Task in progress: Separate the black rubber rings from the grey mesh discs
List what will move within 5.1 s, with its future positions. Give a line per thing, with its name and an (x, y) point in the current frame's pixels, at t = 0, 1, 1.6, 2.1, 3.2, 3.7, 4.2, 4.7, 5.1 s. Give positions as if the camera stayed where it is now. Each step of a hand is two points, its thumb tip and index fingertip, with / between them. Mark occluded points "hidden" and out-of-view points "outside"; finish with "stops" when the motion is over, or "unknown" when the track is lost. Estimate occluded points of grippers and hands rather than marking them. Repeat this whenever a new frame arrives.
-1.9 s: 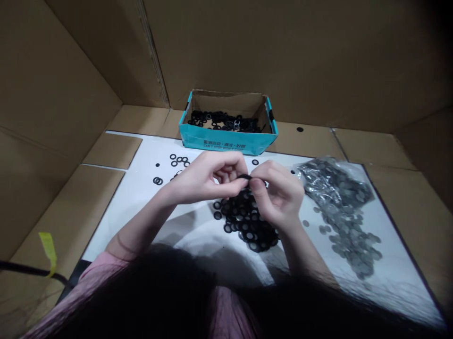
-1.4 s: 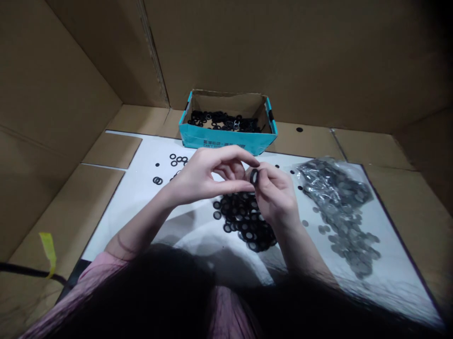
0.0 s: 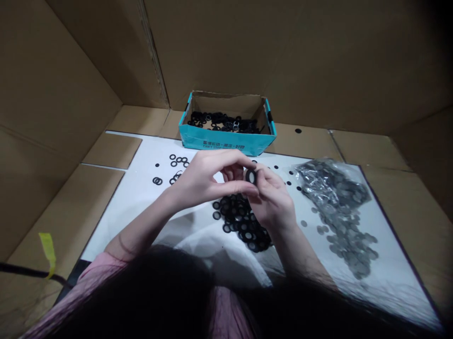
black rubber ring with mesh insert: (251, 177) (246, 177) (245, 176) (241, 175) hidden hidden hidden hidden hidden
black rubber ring: (179, 159) (179, 159) (179, 159) (179, 159) (179, 159) (179, 159) (179, 159) (181, 158) (192, 164)
left hand: (256, 191)/(254, 174) (250, 191)/(248, 175) (246, 174)/(223, 186) (244, 158)/(228, 185) (187, 170)/(181, 174) (182, 163)/(179, 156) (182, 162)/(180, 158) (185, 161)/(183, 155) (199, 166)/(195, 159)
right hand: (258, 169)/(255, 188) (249, 176)/(242, 182) (241, 179)/(245, 189) (240, 181)/(240, 171) (278, 203)/(271, 191) (346, 222)/(350, 212) (340, 227)/(344, 226) (357, 224)/(365, 230) (347, 208)/(353, 211)

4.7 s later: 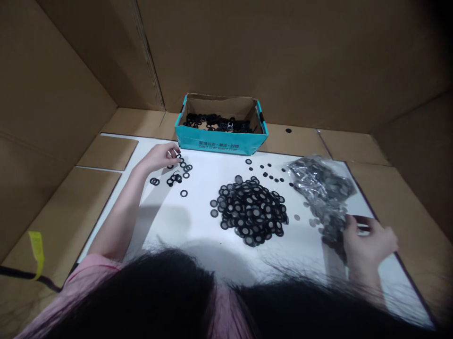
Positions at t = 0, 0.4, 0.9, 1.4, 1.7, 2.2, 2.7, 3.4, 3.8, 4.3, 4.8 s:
black rubber ring: (178, 156) (191, 159) (235, 169) (230, 167) (232, 164) (229, 170) (231, 173) (232, 174) (232, 175) (231, 165) (231, 170)
grey mesh disc: hidden (334, 205) (245, 176) (235, 172) (238, 170) (232, 176) (234, 180) (235, 181) (235, 181) (234, 171) (234, 176)
left hand: (182, 161)/(180, 156) (195, 166)/(192, 159) (236, 183)/(241, 166) (238, 180)/(238, 162) (238, 174)/(231, 176) (235, 183)/(226, 182) (234, 186)/(225, 184) (236, 186)/(224, 185) (235, 187)/(222, 187) (237, 175)/(231, 175) (237, 182)/(229, 182)
right hand: (345, 216)/(353, 221) (336, 201)/(341, 203) (247, 177)/(246, 175) (236, 172)/(235, 179) (236, 173)/(236, 182) (233, 179)/(236, 186) (236, 177)/(237, 187) (238, 179)/(236, 187) (236, 180)/(236, 189) (238, 173)/(236, 183) (239, 175)/(238, 187)

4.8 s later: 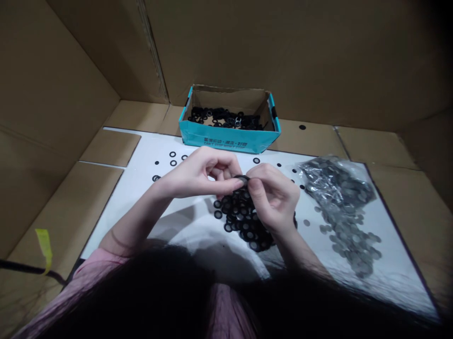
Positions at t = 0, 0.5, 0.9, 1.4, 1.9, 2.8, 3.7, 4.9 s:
black rubber ring: (242, 179) (246, 172) (235, 178) (252, 169) (241, 174) (244, 178) (245, 175) hidden
grey mesh disc: (242, 180) (246, 173) (235, 179) (252, 169) (241, 174) (244, 178) (245, 175) hidden
left hand: (246, 188)/(236, 186) (249, 179)/(242, 179) (236, 186)/(231, 186) (257, 175)/(246, 175) (239, 181)/(235, 183) (249, 193)/(243, 178) (244, 177)/(234, 182) (176, 164)/(175, 159)
right hand: (248, 179)/(246, 192) (251, 173)/(250, 187) (240, 179)/(242, 190) (256, 171)/(253, 187) (245, 178)/(243, 189) (246, 173)/(245, 191) (246, 175)/(243, 180) (346, 233)/(363, 241)

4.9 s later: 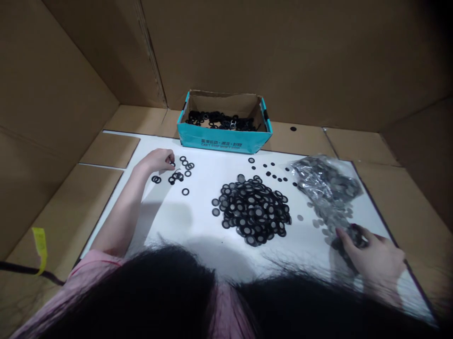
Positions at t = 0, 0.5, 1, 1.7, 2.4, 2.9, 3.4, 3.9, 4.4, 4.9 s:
black rubber ring: (172, 164) (172, 160) (191, 161) (237, 172) (237, 167) (240, 168) (239, 167) (241, 167) (240, 173) (239, 174)
grey mesh disc: hidden hidden (340, 204) (248, 176) (241, 168) (242, 170) (241, 168) (242, 170) (242, 176) (240, 177)
left hand: (175, 166)/(174, 161) (177, 164)/(175, 160) (196, 165)/(190, 165) (241, 187)/(234, 180) (242, 180)/(239, 175) (244, 175)/(241, 175) (244, 172)/(236, 169) (245, 170)/(238, 171) (245, 179)/(236, 180) (245, 182)/(231, 181)
right hand: (337, 227)/(353, 234) (350, 227)/(355, 229) (338, 205)/(349, 200) (245, 175)/(256, 168) (246, 172)/(240, 162) (246, 173)/(246, 163) (245, 172)/(242, 171) (246, 172)/(245, 182) (245, 175)/(244, 189) (242, 178)/(242, 190)

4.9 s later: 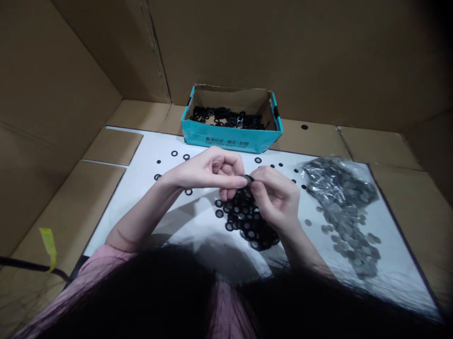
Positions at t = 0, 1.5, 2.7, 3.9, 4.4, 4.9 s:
left hand: (253, 188)/(237, 185) (251, 176)/(245, 176) (243, 180)/(235, 178) (246, 180)/(239, 178) (254, 194)/(246, 182) (254, 198)/(256, 178)
right hand: (249, 182)/(249, 194) (251, 174)/(252, 191) (246, 176)/(247, 191) (248, 173)/(248, 187) (251, 175)/(248, 191) (252, 174)/(242, 185)

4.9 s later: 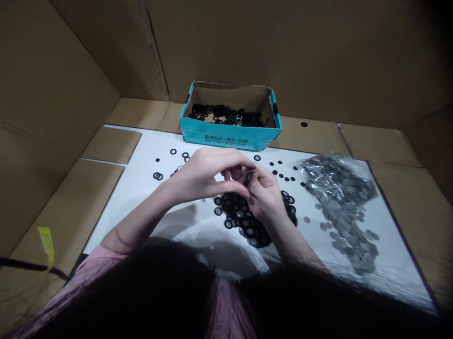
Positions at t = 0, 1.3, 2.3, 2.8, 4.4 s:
black rubber ring: (185, 154) (185, 154) (185, 154) (184, 154) (242, 164)
left hand: (252, 195)/(254, 175) (237, 190)/(239, 162) (188, 155)/(187, 149) (188, 155)/(187, 148) (239, 165)/(230, 165)
right hand: (250, 171)/(240, 182) (267, 192)/(262, 176) (352, 232)/(364, 225) (356, 229)/(361, 226) (362, 213)/(369, 217)

